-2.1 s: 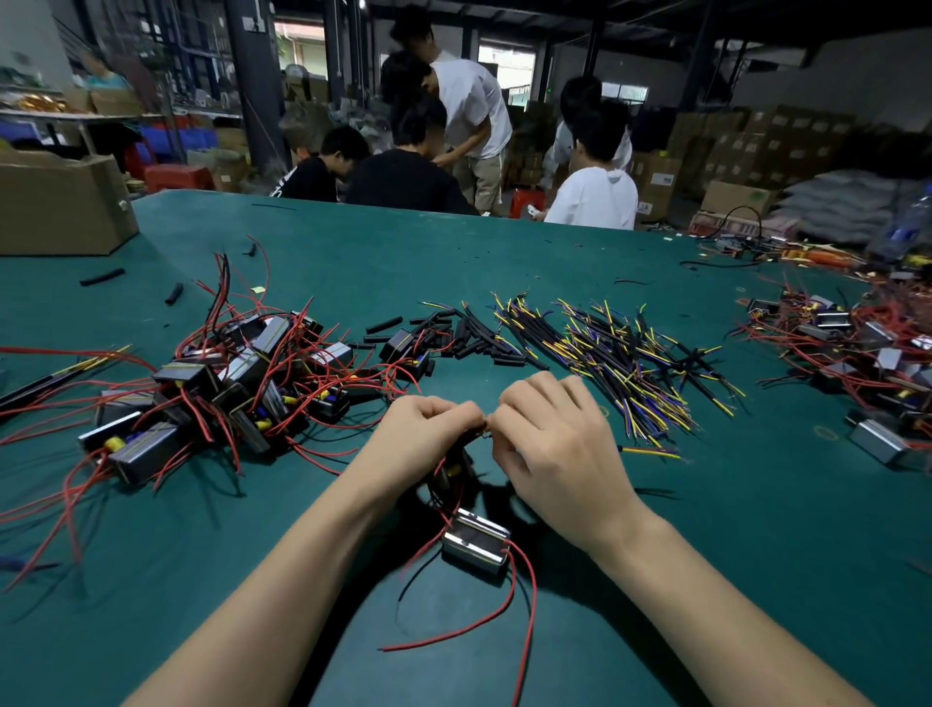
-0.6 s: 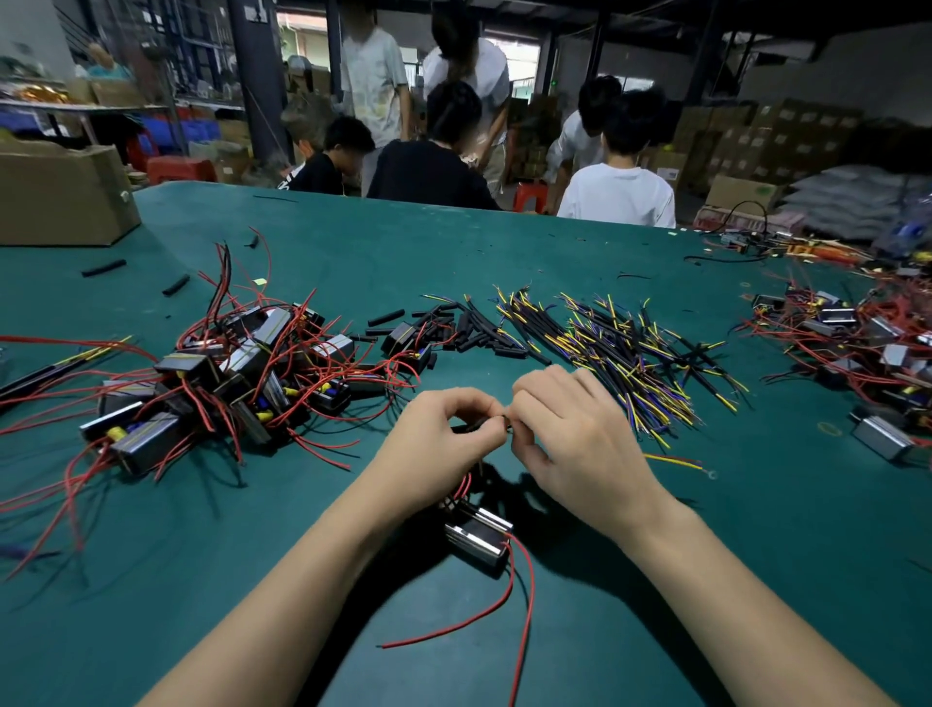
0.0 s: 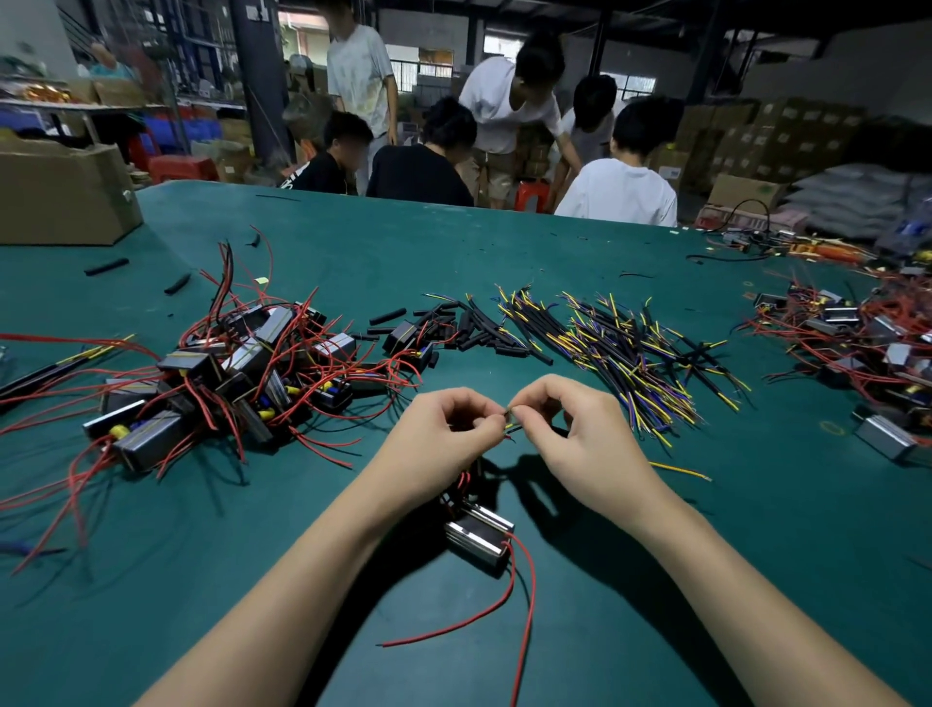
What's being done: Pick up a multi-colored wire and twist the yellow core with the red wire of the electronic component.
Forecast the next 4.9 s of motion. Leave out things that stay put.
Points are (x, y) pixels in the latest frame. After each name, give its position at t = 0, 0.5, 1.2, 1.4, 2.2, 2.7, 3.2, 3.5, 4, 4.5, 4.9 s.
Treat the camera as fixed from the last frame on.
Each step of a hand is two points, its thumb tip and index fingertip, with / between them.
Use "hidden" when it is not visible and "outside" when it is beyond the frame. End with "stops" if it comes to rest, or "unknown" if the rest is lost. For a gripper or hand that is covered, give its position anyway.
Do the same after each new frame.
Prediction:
black-sheathed wire with yellow and blue cores: (658, 466) (553, 415) (685, 465) (704, 480) (557, 418) (510, 404) (502, 426) (501, 437) (506, 433) (506, 436) (505, 441)
left hand: (506, 419)/(510, 425) (514, 413)/(522, 426) (519, 419)/(514, 423) (516, 422)/(511, 421) (491, 402)/(491, 412) (479, 402)/(493, 395) (491, 424)/(494, 396) (482, 424)/(482, 411) (495, 426)/(502, 418) (501, 433)/(505, 425) (493, 433)/(492, 439)
right hand: (515, 409)/(511, 418) (521, 404)/(519, 414) (517, 414)/(515, 428) (520, 419)/(518, 433) (512, 403)/(515, 409) (512, 415)/(515, 423) (504, 416)/(506, 432) (504, 434)/(506, 441) (505, 418)/(503, 428) (503, 421)/(502, 427) (510, 435)/(520, 440)

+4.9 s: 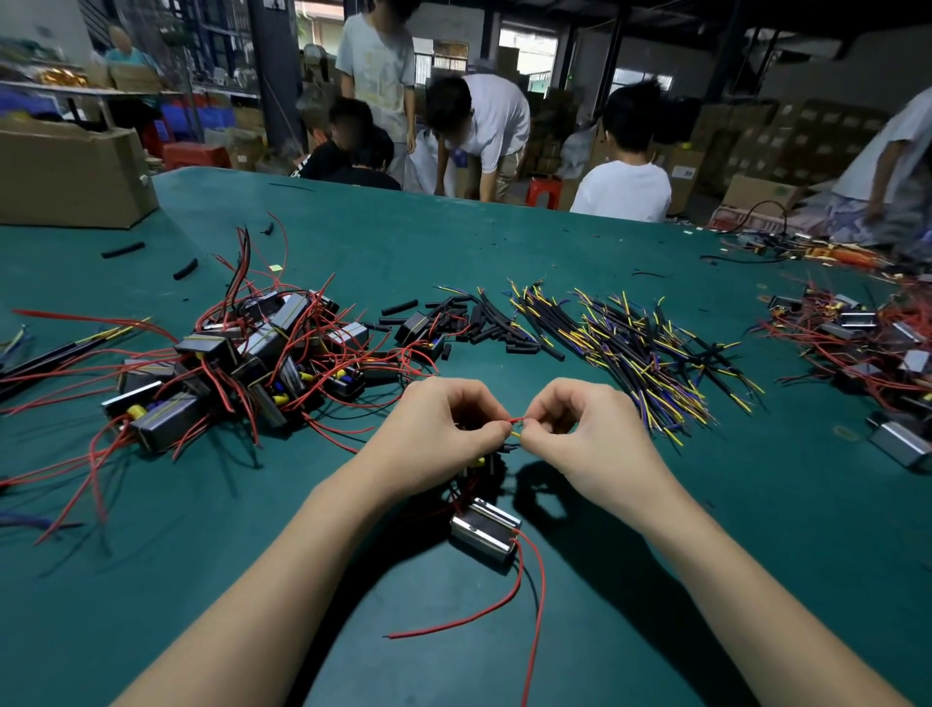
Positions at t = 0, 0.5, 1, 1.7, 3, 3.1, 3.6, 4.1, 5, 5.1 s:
black-sheathed wire with yellow and blue cores: (517, 434) (526, 431) (526, 424) (527, 424) (525, 419) (526, 421) (523, 423) (523, 419) (543, 445) (542, 444)
left hand: (505, 427)/(504, 432) (503, 413)/(505, 423) (510, 404)/(505, 423) (513, 414)/(511, 409) (515, 399)/(513, 406) (516, 400)/(518, 406) (510, 398)/(507, 399) (509, 401)/(512, 410) (503, 400)/(505, 393) (503, 400)/(505, 394)
right hand: (522, 428)/(532, 434) (516, 417)/(520, 423) (516, 409)/(515, 415) (519, 408)/(518, 415) (518, 406)/(521, 411) (519, 409)/(521, 401) (517, 409)/(512, 408) (524, 404)/(527, 413) (512, 405)/(514, 408) (514, 403)/(513, 406)

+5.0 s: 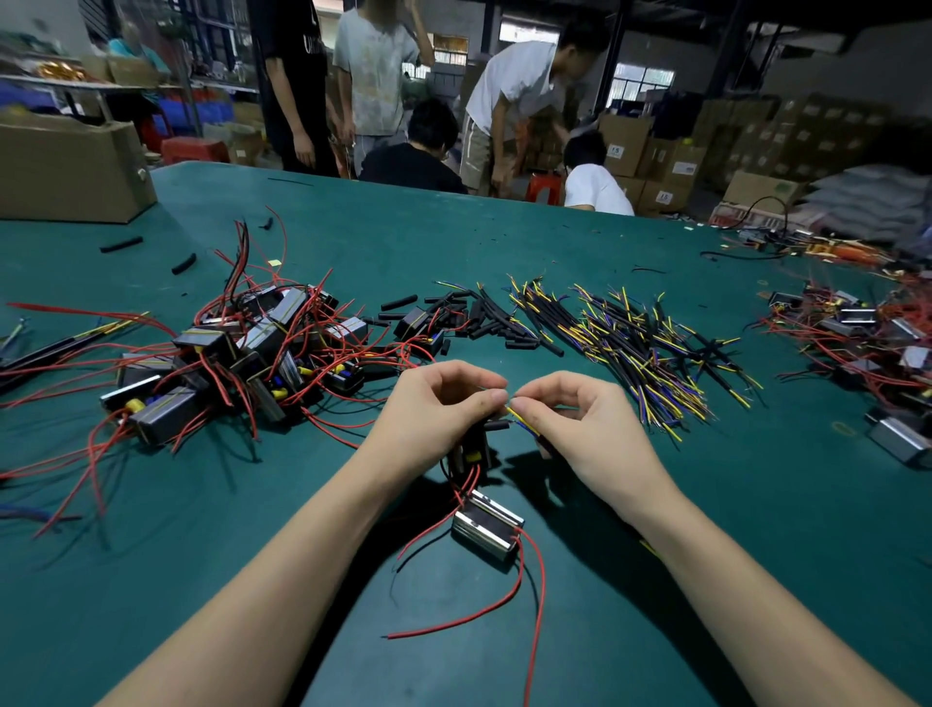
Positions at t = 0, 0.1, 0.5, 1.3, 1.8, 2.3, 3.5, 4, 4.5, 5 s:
black-sheathed wire with yellow and blue cores: (542, 440) (541, 439) (541, 443) (538, 440) (520, 432) (520, 434) (575, 467) (539, 413) (530, 414) (536, 428)
left hand: (502, 396)/(504, 389) (502, 396)/(504, 389) (506, 399)/(505, 396) (501, 405)/(512, 405) (507, 407)/(502, 396) (499, 405)/(468, 384) (506, 388)/(512, 397) (517, 388)/(522, 390) (508, 391)/(516, 392) (503, 402)/(513, 407)
right hand: (511, 401)/(513, 404) (513, 398)/(512, 402) (514, 399)/(514, 414) (515, 400)/(516, 409) (511, 405)/(511, 409) (515, 402)/(510, 413) (532, 399)/(531, 382) (524, 386)/(550, 374) (515, 391)/(513, 387) (515, 400)/(511, 386)

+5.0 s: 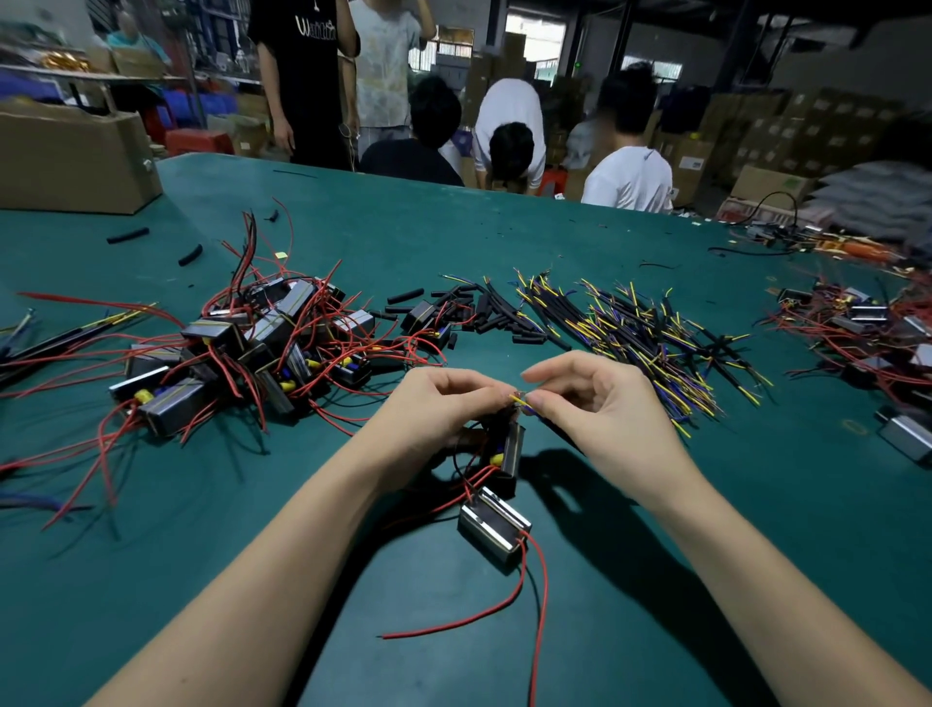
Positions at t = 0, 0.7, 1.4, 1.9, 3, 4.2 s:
black-sheathed wire with yellow and blue cores: (548, 424) (535, 416) (528, 411) (562, 429) (534, 419) (542, 426)
left hand: (514, 399)/(524, 403) (512, 395)/(527, 403) (526, 400)/(527, 406) (511, 404)/(516, 417) (528, 403)/(525, 402) (511, 407)/(506, 425)
right hand: (527, 396)/(522, 382) (523, 396)/(518, 394) (528, 397)/(524, 404) (530, 407)/(527, 408) (533, 396)/(530, 402) (532, 403)/(535, 417)

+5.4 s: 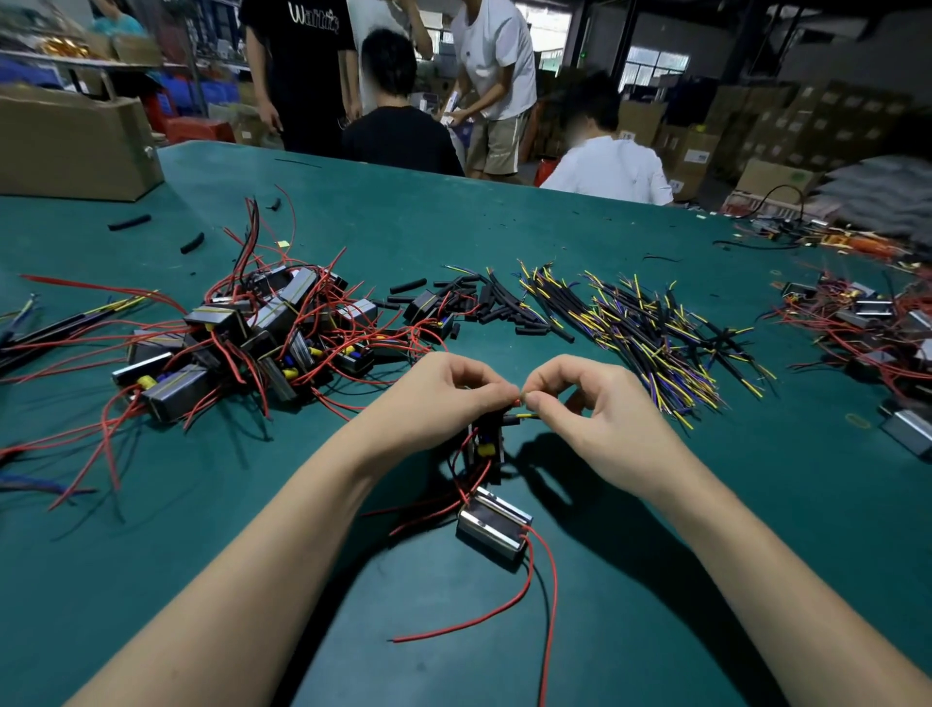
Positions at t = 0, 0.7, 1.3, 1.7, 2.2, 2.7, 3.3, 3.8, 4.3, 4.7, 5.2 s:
electronic component with metal housings and red wires: (494, 518) (494, 517) (493, 518) (493, 523) (496, 520) (495, 525) (499, 525) (493, 530) (494, 525) (496, 530) (497, 538)
black-sheathed wire with yellow and blue cores: (533, 417) (532, 412) (566, 415) (562, 420) (570, 410) (561, 414) (563, 400) (559, 414) (577, 396) (559, 419) (517, 427)
left hand: (520, 389)/(517, 411) (515, 399)/(516, 405) (508, 404)/(512, 418) (523, 416)/(517, 416) (528, 403)/(513, 407) (524, 402)/(523, 418) (525, 404)/(515, 420) (513, 410)/(514, 427) (516, 399)/(520, 415) (516, 406)/(506, 421) (502, 407)/(495, 431)
right hand: (526, 392)/(527, 402) (527, 392)/(524, 395) (536, 411)/(532, 409) (529, 415)/(535, 417) (533, 404)/(541, 414) (542, 405)/(550, 410) (533, 405)/(526, 404) (529, 399)/(531, 409) (523, 394)/(522, 409) (531, 414)/(528, 415) (529, 401)/(532, 413)

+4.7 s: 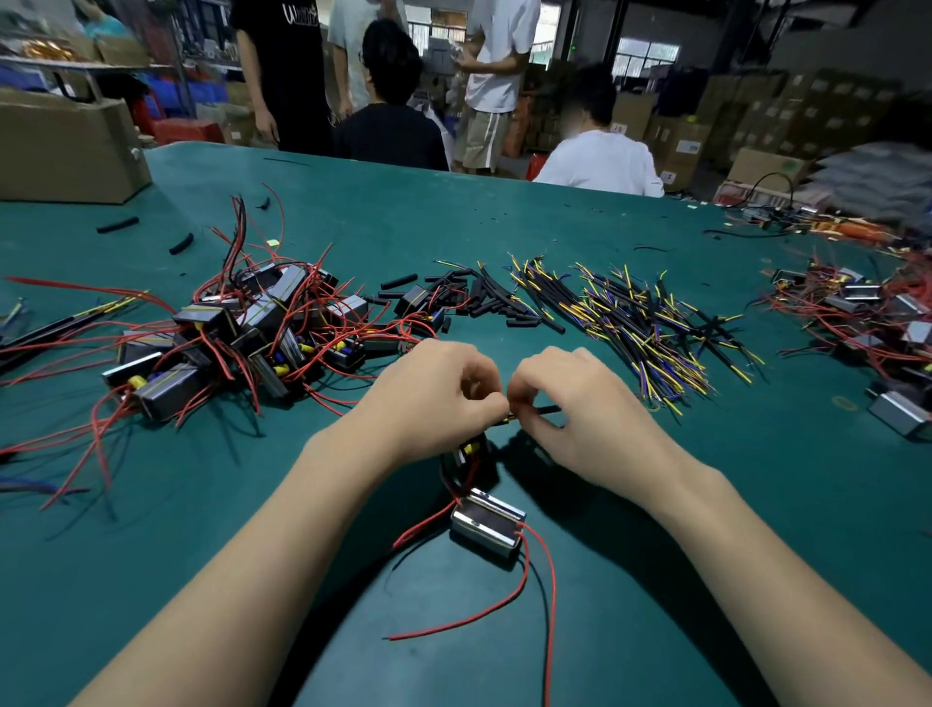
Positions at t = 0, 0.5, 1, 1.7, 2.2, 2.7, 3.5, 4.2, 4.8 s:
black-sheathed wire with yellow and blue cores: (549, 410) (508, 418) (576, 395) (524, 406) (527, 394) (554, 403) (581, 421) (599, 407) (595, 410)
left hand: (506, 398)/(497, 413) (492, 399)/(484, 423) (493, 402)/(491, 413) (511, 396)/(514, 398) (511, 387)/(525, 382) (522, 391)/(536, 394) (498, 405)/(493, 403) (521, 393)/(518, 393) (524, 393)/(523, 401)
right hand: (521, 405)/(518, 406) (519, 393)/(522, 405) (519, 387)/(525, 395) (528, 402)/(525, 406) (531, 388)/(536, 393) (530, 384)/(545, 386) (530, 390)/(534, 385) (550, 381)/(562, 380) (550, 392)/(562, 390)

